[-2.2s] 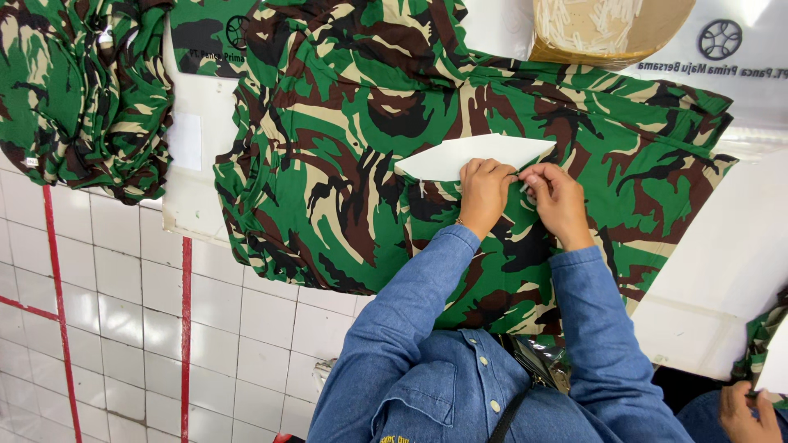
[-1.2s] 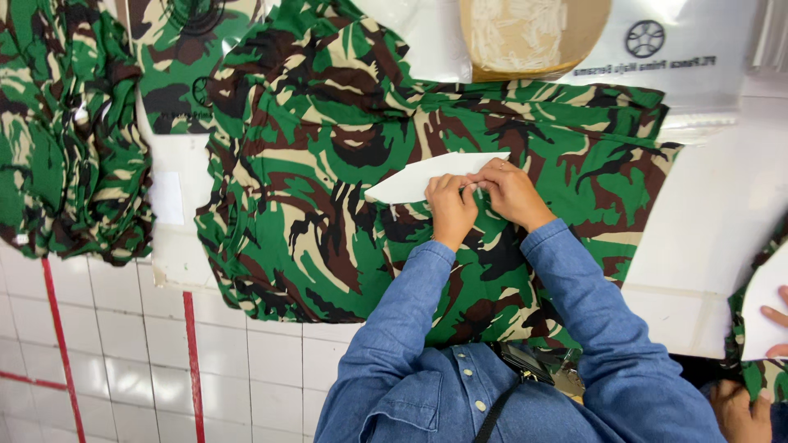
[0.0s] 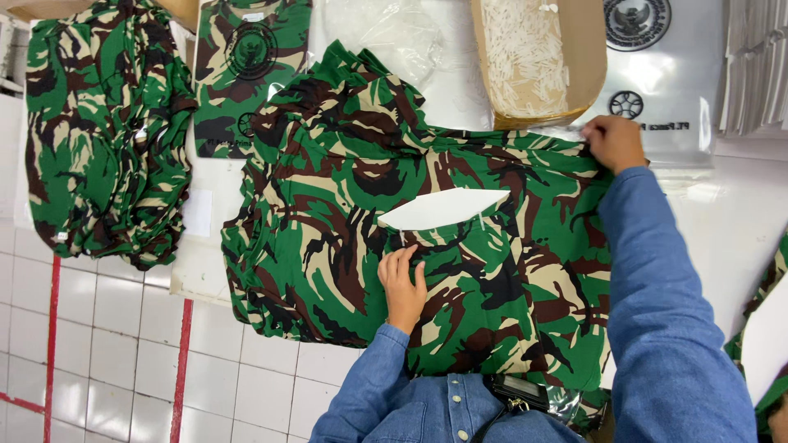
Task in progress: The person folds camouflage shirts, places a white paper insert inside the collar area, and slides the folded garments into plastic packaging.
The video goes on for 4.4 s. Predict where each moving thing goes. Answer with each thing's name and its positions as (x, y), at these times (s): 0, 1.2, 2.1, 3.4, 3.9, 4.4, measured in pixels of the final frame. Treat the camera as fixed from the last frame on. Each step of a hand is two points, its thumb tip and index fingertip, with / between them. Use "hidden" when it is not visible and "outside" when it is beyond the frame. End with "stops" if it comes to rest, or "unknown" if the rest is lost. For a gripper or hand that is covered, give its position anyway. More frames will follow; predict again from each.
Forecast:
clear plastic bag with printed logo: (640, 68) (507, 235) (444, 227) (332, 144) (408, 137) (414, 144)
left hand: (422, 268)/(418, 254) (429, 274)/(405, 258) (435, 289)/(438, 268) (365, 230)/(328, 218) (391, 255)/(369, 239) (398, 241)/(384, 260)
right hand: (586, 125)/(584, 125) (445, 348)/(441, 325) (465, 341)/(462, 326) (430, 156)/(416, 141) (509, 184)/(491, 167) (521, 204)/(505, 179)

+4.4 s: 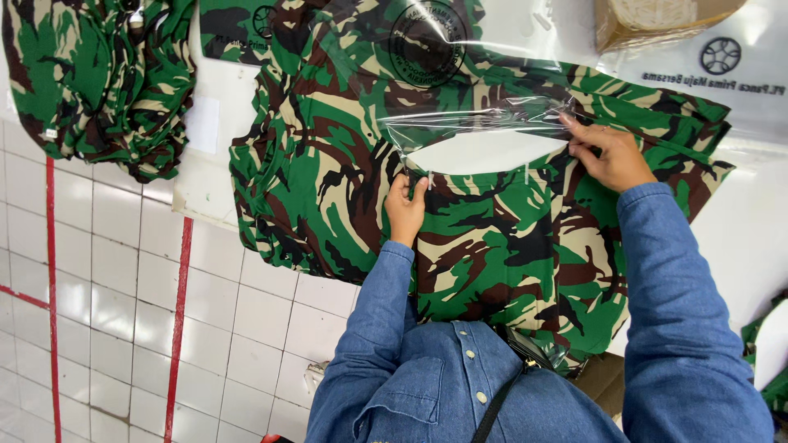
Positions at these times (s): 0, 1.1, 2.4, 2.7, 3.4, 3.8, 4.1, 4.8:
camouflage shirt: (486, 246) (480, 215) (471, 230) (471, 230) (477, 206) (481, 173) (499, 188) outside
white paper insert: (485, 151) (486, 111) hidden (451, 107) (459, 107) (479, 72) (486, 92) hidden
clear plastic bag with printed logo: (456, 68) (482, 180) (498, 183) (479, 181) (479, 180) (485, 152) (507, 169) outside
left hand: (424, 181)/(406, 200) (415, 286)/(418, 290) (412, 287)/(417, 289) (386, 288)/(389, 288) (399, 287)/(405, 288) (401, 254)/(394, 256) (439, 268)/(432, 258) (223, 166)/(232, 155)
right hand: (570, 154)/(560, 122) (525, 313)/(535, 297) (482, 322)/(474, 314) unknown

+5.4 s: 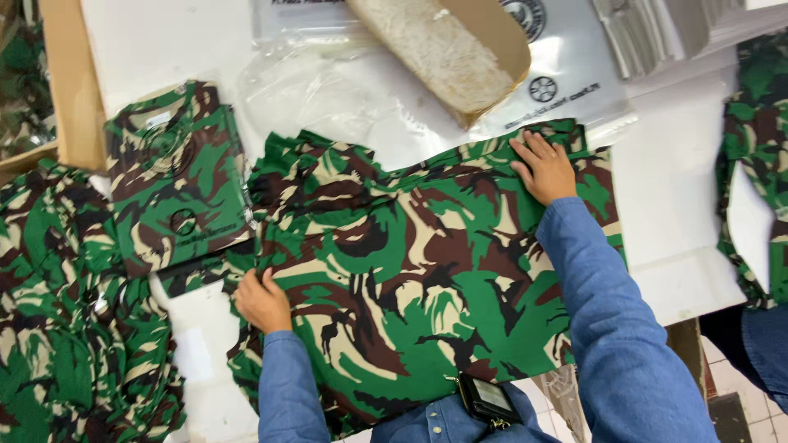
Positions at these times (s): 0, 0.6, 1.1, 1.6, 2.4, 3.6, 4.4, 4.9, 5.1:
camouflage shirt: (425, 289) (225, 376) (225, 376) (225, 376) (225, 376) (225, 376) (225, 376) (225, 376) (281, 338)
white paper insert: hidden hidden (462, 220) (449, 280) (445, 282) (351, 324) (343, 327) (332, 329) (327, 339)
left hand: (272, 268)/(254, 270) (347, 338)/(331, 335) (315, 381)/(288, 379) (287, 442)/(294, 440) outside (244, 335)/(225, 318) (218, 392)/(217, 379) (315, 327)/(283, 310) (318, 327)/(284, 310)
right hand: (513, 160)/(513, 145) outside (575, 275)/(540, 275) (446, 235)/(466, 212) (448, 216)/(446, 208) (334, 270)/(333, 262) (322, 271)/(320, 267) (319, 270)/(318, 259) (314, 186)/(304, 177)

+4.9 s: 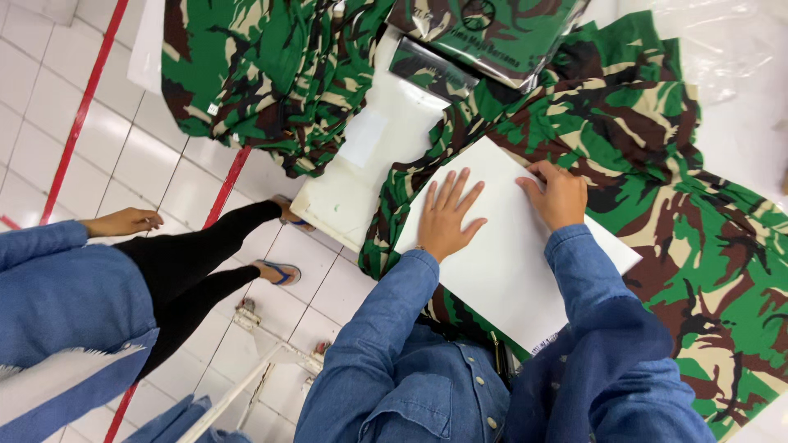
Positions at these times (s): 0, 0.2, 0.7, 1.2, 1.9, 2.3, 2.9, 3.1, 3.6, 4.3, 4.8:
camouflage shirt: (646, 234) (689, 247) (640, 262) (588, 263) (574, 256) (597, 280) (587, 260) (573, 253) (585, 283) (554, 223) (589, 260)
white paper insert: (511, 240) (506, 245) (443, 182) stops
left hand: (489, 223)/(486, 185) (487, 224)/(483, 186) (468, 222)/(477, 181) (463, 215)/(474, 220) (479, 223)/(485, 217) (468, 215)/(474, 214) (468, 203)/(460, 197) (464, 214)/(458, 207) (443, 204)/(437, 199) (451, 200)/(446, 196) (459, 210)/(442, 200)
right hand: (525, 180)/(534, 171) (623, 109)/(636, 92) (501, 270)/(507, 266) (450, 322)/(444, 309) (421, 345)/(424, 341) (532, 228)/(530, 214) (469, 208)/(472, 204) (463, 210)/(470, 204) outside unknown

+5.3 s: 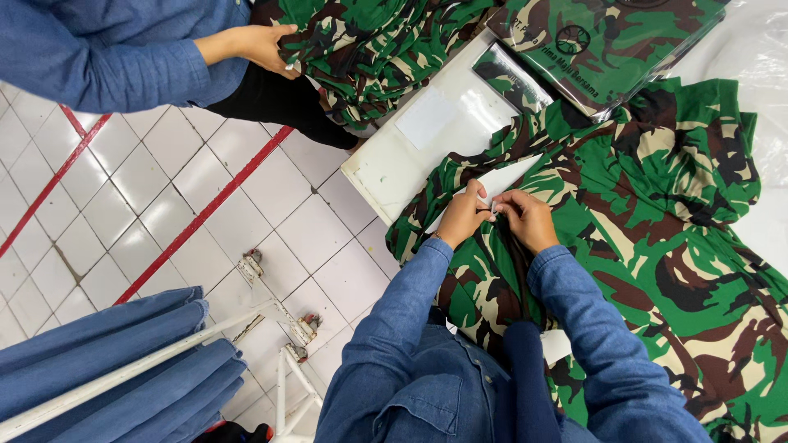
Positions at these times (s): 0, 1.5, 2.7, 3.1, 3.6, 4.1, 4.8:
camouflage shirt: (603, 295) (591, 360) (621, 375) (630, 371) (616, 367) (606, 369) (620, 383)
small white plastic clip: (495, 209) (518, 225) stops
left hand: (494, 221)/(486, 202) (541, 327)/(544, 323) (566, 358)/(575, 365) (568, 358)/(577, 365) (563, 354)/(570, 358) (560, 357)/(569, 361) (637, 420)/(642, 399)
right hand: (493, 209)/(493, 205) (572, 420)/(572, 417) (595, 401)/(601, 394) (596, 361)/(593, 362) outside (596, 424)/(600, 433) outside

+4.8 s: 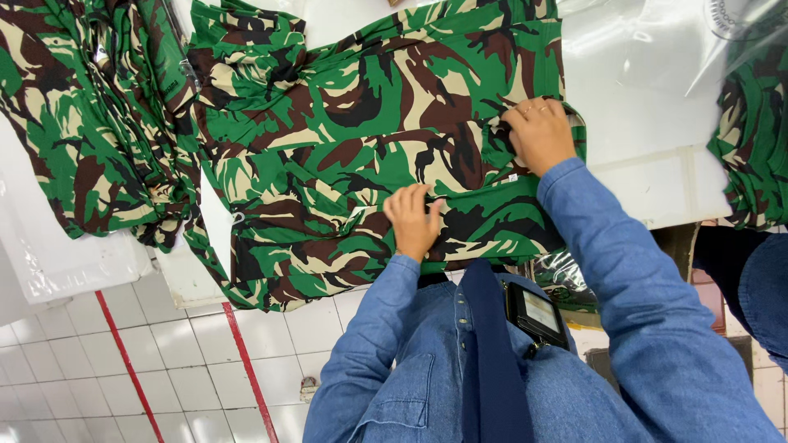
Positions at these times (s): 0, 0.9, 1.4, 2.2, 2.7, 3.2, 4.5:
camouflage shirt: (400, 203) (403, 205) (402, 198) (261, 218) (377, 202) stops
white paper insert: (215, 221) (215, 221) (215, 221) hidden hidden (318, 127) hidden
left hand: (444, 203)/(430, 189) (530, 224)/(535, 187) (461, 243)/(461, 221) (290, 261)/(290, 274) (312, 209)/(293, 206) (290, 161)/(292, 169) (310, 160)/(306, 164)
right hand: (511, 130)/(504, 119) (590, 246)/(591, 246) (559, 170)/(600, 160) (245, 194)/(227, 177) (443, 192)/(469, 185) (370, 96)/(378, 88) (381, 125)/(380, 114)

